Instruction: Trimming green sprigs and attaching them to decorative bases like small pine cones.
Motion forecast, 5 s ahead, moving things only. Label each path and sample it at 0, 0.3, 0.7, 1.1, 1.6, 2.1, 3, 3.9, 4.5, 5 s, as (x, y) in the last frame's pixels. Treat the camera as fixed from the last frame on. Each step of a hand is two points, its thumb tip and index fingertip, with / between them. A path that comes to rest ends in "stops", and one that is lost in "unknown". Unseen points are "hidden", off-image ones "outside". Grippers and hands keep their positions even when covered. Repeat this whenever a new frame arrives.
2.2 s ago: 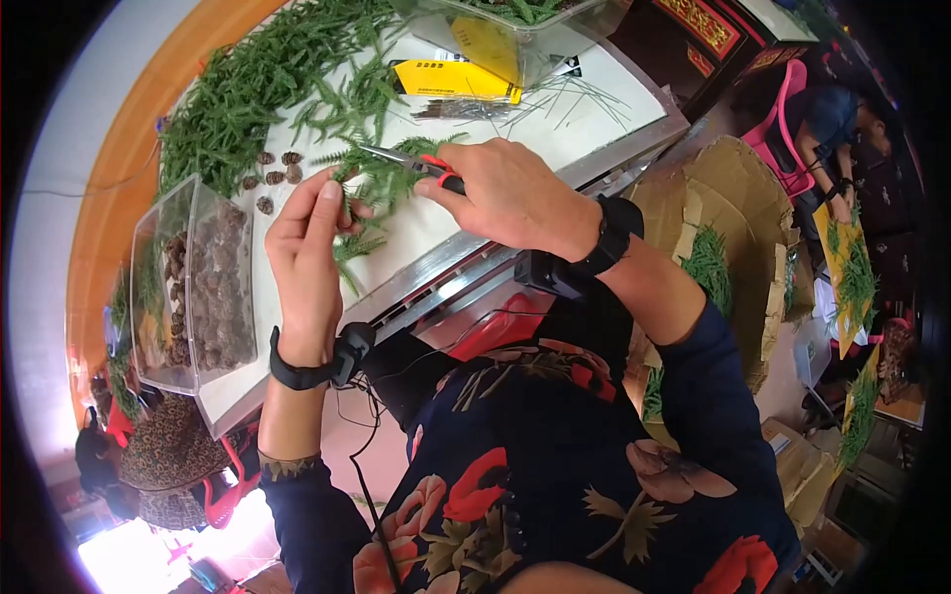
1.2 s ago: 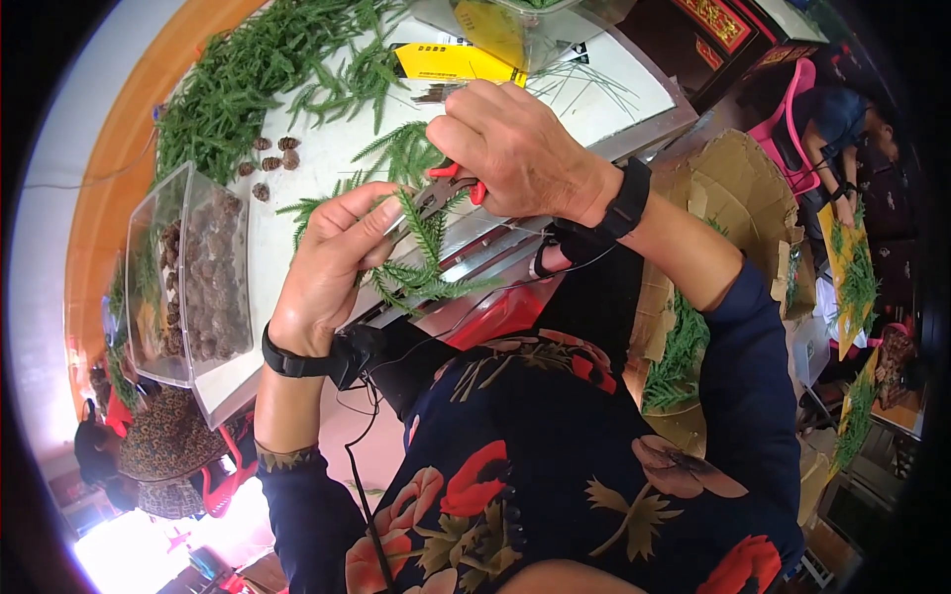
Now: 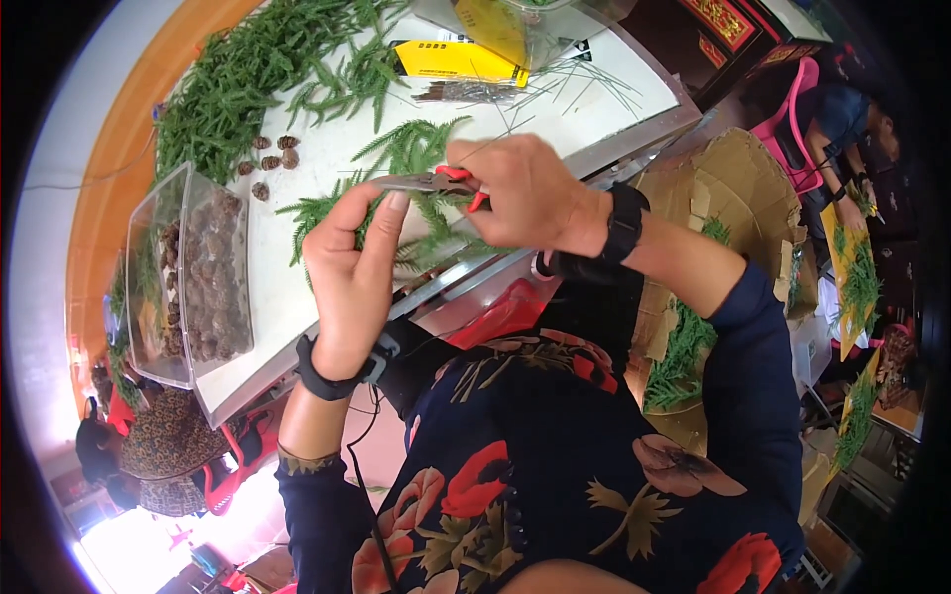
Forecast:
red-handled needle-nose pliers: (446, 183) (456, 185) (460, 192) (463, 176) (509, 123) (509, 125) (507, 126) (454, 119) (473, 152) (462, 164)
green artificial sprig: (425, 230) (432, 244) (437, 272) (409, 211) (315, 192) (310, 205) hidden hidden hidden hidden
green artificial sprig: (410, 147) (410, 147) (410, 147) (410, 147) (410, 147) (410, 147) (410, 146) (446, 156) (413, 130) (361, 167)
left hand: (401, 198)/(406, 189) (406, 206)/(416, 199) (406, 216)/(426, 216) (397, 194)/(392, 190) (278, 168)/(282, 157) (254, 173)/(262, 174) (358, 162)/(360, 165) (366, 120)/(372, 98) (400, 177)/(396, 155) (342, 169)/(355, 157)
right hand: (463, 209)/(464, 184) (461, 178)/(471, 160) (469, 182)/(476, 166) (457, 211)/(468, 197) (518, 134)/(521, 108) (521, 138)/(521, 113) (516, 137)/(519, 114) (426, 164)/(426, 173) (437, 146)/(458, 140) (444, 174)/(464, 161)

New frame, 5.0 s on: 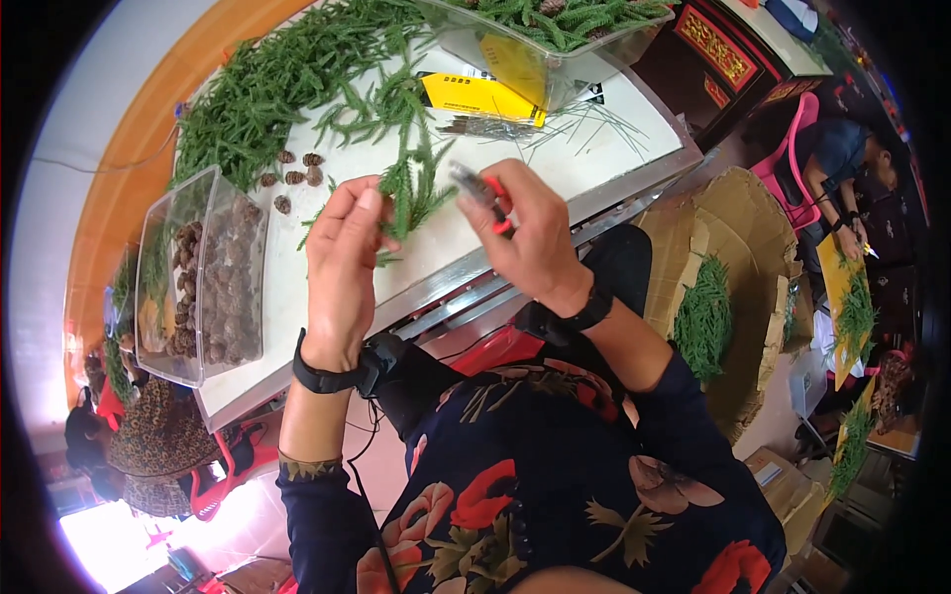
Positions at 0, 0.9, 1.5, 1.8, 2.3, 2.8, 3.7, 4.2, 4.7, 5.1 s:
red-handled needle-nose pliers: (486, 196) (467, 199) (462, 201) (461, 202) (462, 214) (467, 228) (470, 245) (470, 225) (463, 229) (497, 149)
green artificial sprig: (409, 190) (401, 187) (407, 199) (410, 205) (432, 275) (443, 295) (439, 312) (435, 281) (442, 267) (373, 238)
left hand: (376, 191)/(387, 181) (384, 213)/(383, 193) unknown
right hand: (468, 204)/(487, 194) (458, 222)/(486, 212) (459, 222)/(488, 209) (458, 226)/(489, 214) (480, 214)/(475, 191) (472, 215)/(473, 202) (459, 227)/(480, 203) (472, 220)/(488, 199) (461, 252)/(479, 238) (497, 168)/(522, 160)

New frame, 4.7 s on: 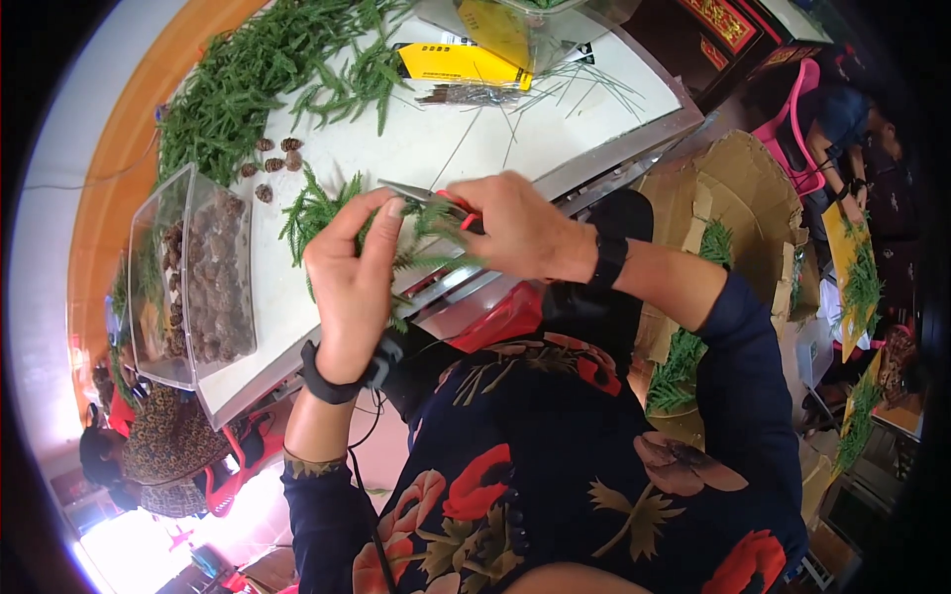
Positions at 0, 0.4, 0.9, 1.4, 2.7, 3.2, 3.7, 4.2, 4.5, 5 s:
red-handled needle-nose pliers: (444, 203) (479, 116) (501, 118) (502, 124) (503, 128) (502, 126) (511, 117) (461, 102) (367, 119) (365, 141)
green artificial sprig: (423, 245) (351, 220) (325, 214) (354, 211) hidden hidden hidden hidden hidden hidden
green artificial sprig: hidden hidden hidden hidden hidden (302, 91) (301, 119) (337, 180) (352, 190) (350, 189)
left hand: (405, 212)/(413, 202) (306, 195)/(319, 194) (295, 200)/(291, 195) (371, 240)/(330, 190) (309, 108)/(320, 93) (295, 99)/(295, 85) (269, 124)/(257, 108) (301, 186)/(292, 160) (328, 190)/(322, 167) (335, 196)/(336, 176)
right hand: (444, 228)/(463, 211) (480, 136)/(507, 126) (501, 129)/(516, 108) (505, 135)/(521, 117) (506, 138)/(525, 121) (504, 141)/(521, 119) (510, 128)/(528, 110) (440, 131)/(453, 107) (362, 154)/(369, 135) (362, 170)/(378, 142)

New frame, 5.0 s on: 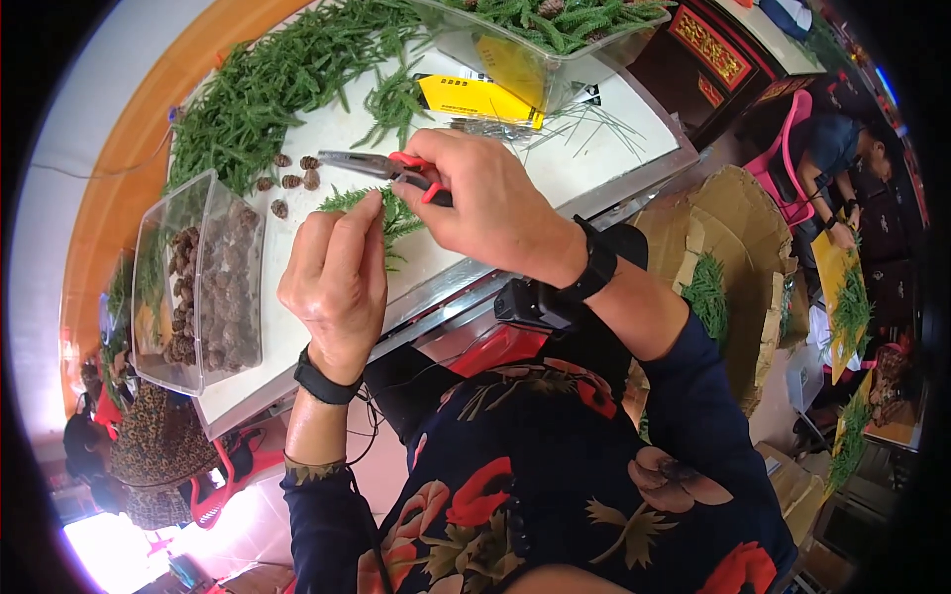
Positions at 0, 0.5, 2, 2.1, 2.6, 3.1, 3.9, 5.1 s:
red-handled needle-nose pliers: (398, 168) (518, 160) (517, 186) (518, 184) (466, 142) (479, 115) (441, 140) (474, 215)
green artificial sprig: (380, 212) (341, 230) hidden hidden hidden hidden hidden hidden
green artificial sprig: hidden hidden (368, 78) (360, 56) (390, 139) (348, 151) (423, 236) (426, 280)
green artificial sprig: hidden (390, 104) (369, 102) (357, 75) (443, 232) (449, 214) (443, 251) (421, 293)
left hand: (366, 217)/(371, 199) (300, 203)/(302, 196) (359, 64)/(348, 57) (340, 57)/(328, 60) (360, 157)/(360, 168) (321, 182)/(327, 182) (397, 237)/(420, 241) (397, 239)/(420, 226)
right hand: (395, 196)/(410, 170) (514, 172)/(528, 154) (532, 197)/(535, 176) (532, 196)/(535, 175) (443, 164)/(450, 154) (441, 131)/(443, 128) (410, 172)/(413, 185) (497, 223)/(486, 202)

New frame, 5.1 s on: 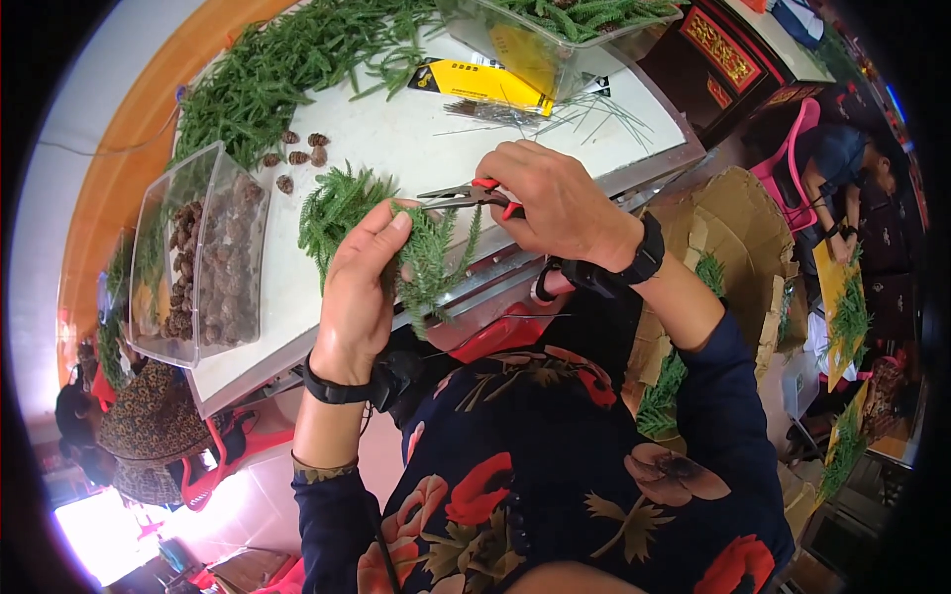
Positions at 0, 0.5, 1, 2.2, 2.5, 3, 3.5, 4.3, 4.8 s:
red-handled needle-nose pliers: (481, 195) (467, 217) (463, 213) (524, 134) (527, 145) (525, 148) (489, 165) stops
green artificial sprig: (431, 255) (439, 274) (448, 247) (381, 216) (346, 203) (370, 209) hidden hidden hidden
green artificial sprig: (425, 270) (443, 286) (451, 255) (380, 227) (352, 212) (373, 218) hidden hidden hidden
left hand: (404, 212)/(428, 201) (433, 236)/(454, 214) (422, 220)/(431, 202) (359, 196)/(364, 206) (305, 175)/(311, 185) (351, 191)/(337, 190) (325, 188)/(313, 179) (318, 198)/(311, 189) (320, 201)/(312, 190)
right hand: (504, 204)/(494, 182) (476, 218)/(471, 198) (480, 256)/(477, 235) (517, 149)/(534, 146) (522, 159)/(539, 146) (512, 168)/(530, 146) (474, 135)/(479, 126) (466, 104)/(467, 104) (498, 110)/(499, 112)

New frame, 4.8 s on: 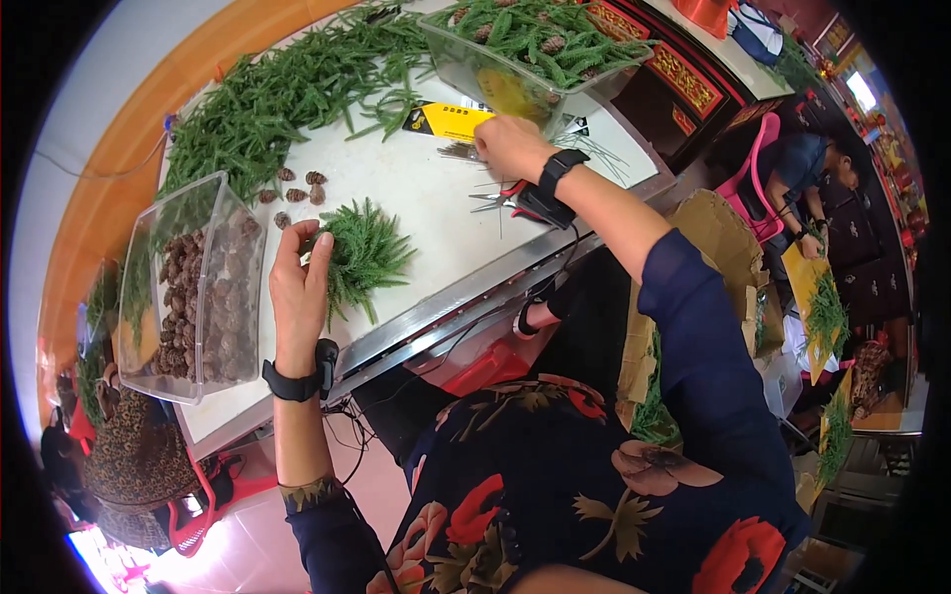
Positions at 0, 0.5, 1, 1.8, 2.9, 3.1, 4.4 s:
thin metal wire: hidden (460, 147) (462, 121) (460, 171) (502, 386) (453, 322) (384, 327)
small brown pine cone: hidden hidden hidden (303, 177) (374, 321) (381, 321) (363, 332)
left hand: (325, 237)/(315, 226) (274, 266)/(274, 257) (288, 211)/(288, 204) (304, 186)/(301, 176) (373, 329)/(377, 295) (376, 327)/(379, 295) (373, 344)/(356, 312)
right hand: (487, 151)/(488, 153) (457, 138)/(463, 136) (442, 98)/(441, 104) (431, 140)/(434, 149) (517, 381)/(503, 382) (484, 325)/(474, 319) (411, 329)/(400, 320)

